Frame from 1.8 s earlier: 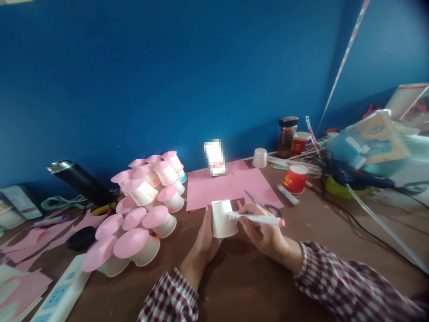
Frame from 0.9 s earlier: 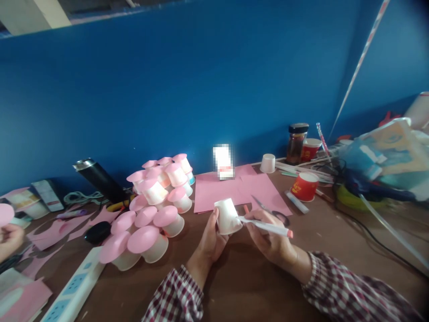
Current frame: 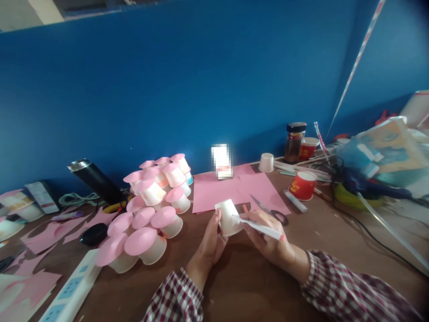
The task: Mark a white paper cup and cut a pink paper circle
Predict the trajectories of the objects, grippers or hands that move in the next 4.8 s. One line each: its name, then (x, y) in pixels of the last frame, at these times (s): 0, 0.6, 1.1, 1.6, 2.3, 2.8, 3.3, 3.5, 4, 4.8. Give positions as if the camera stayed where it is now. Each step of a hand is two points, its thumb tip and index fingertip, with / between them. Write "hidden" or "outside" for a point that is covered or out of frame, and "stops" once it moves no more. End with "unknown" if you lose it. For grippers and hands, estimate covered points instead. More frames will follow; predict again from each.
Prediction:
left hand: (220, 208)/(230, 206) (220, 209)/(230, 207) (222, 210)/(232, 206) (226, 212)/(237, 204) (227, 214)/(237, 203) (223, 210)/(237, 208) (223, 211)/(235, 208) (223, 211)/(235, 207) (222, 210)/(237, 207) (227, 212)/(240, 205)

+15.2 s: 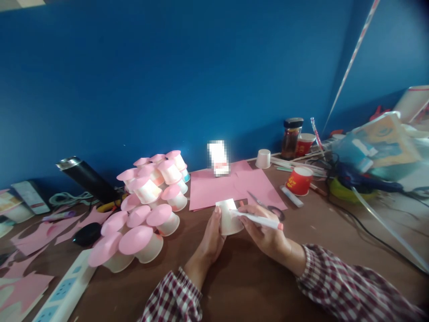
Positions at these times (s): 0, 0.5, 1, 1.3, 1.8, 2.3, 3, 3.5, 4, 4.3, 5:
white marker with pink end: (259, 220) (258, 219) (258, 221) (258, 220) (262, 216) (263, 216) (261, 216) (261, 214) (260, 215) (261, 215) (264, 210)

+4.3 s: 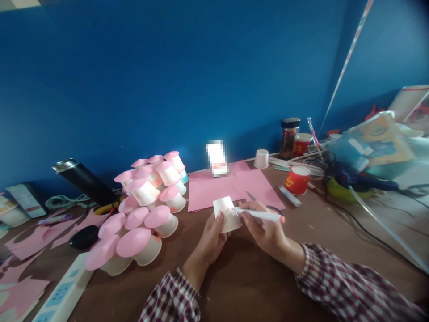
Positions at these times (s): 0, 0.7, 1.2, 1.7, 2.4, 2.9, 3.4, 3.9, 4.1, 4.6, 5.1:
white paper cup: (227, 215) (225, 214) (225, 212) (225, 211) (225, 213) (225, 213) (225, 213) (225, 213) (226, 213) (226, 213) (218, 206)
left hand: (222, 210)/(234, 209) (220, 209)/(233, 207) (226, 212)/(229, 203) (230, 215)/(230, 204) (232, 217)/(231, 204) (233, 218)/(232, 207) (233, 218)/(232, 206) (233, 218)/(232, 205) (234, 219)/(231, 204) (233, 218)/(231, 204) (219, 211)/(215, 199)
right hand: (244, 214)/(240, 210) (247, 211)/(244, 207) (245, 214)/(241, 209) (244, 216)/(239, 210) (244, 215)/(239, 210) (243, 215)/(238, 209) (243, 214)/(238, 210) (244, 213)/(239, 209) (244, 212)/(240, 209) (245, 214)/(241, 210) (243, 210)/(237, 199)

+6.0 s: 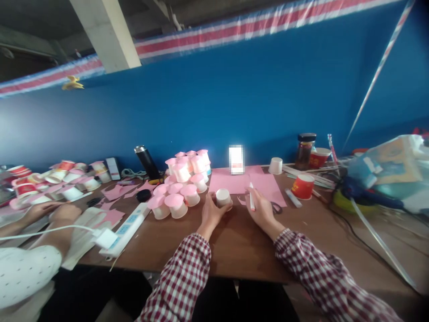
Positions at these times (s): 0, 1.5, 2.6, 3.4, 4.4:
white paper cup: (223, 199) (227, 205) (229, 210) (229, 211) (232, 207)
white marker with pink end: (252, 197) (248, 203) (242, 205) stops
left hand: (230, 205)/(216, 192) (226, 205)/(224, 197) (224, 210)/(222, 197) (221, 210)/(223, 200) (225, 213)/(222, 198)
right hand: (248, 197)/(245, 189) (244, 205)/(243, 194) (238, 206)/(236, 195) (232, 210)/(235, 196) (232, 208)/(238, 195)

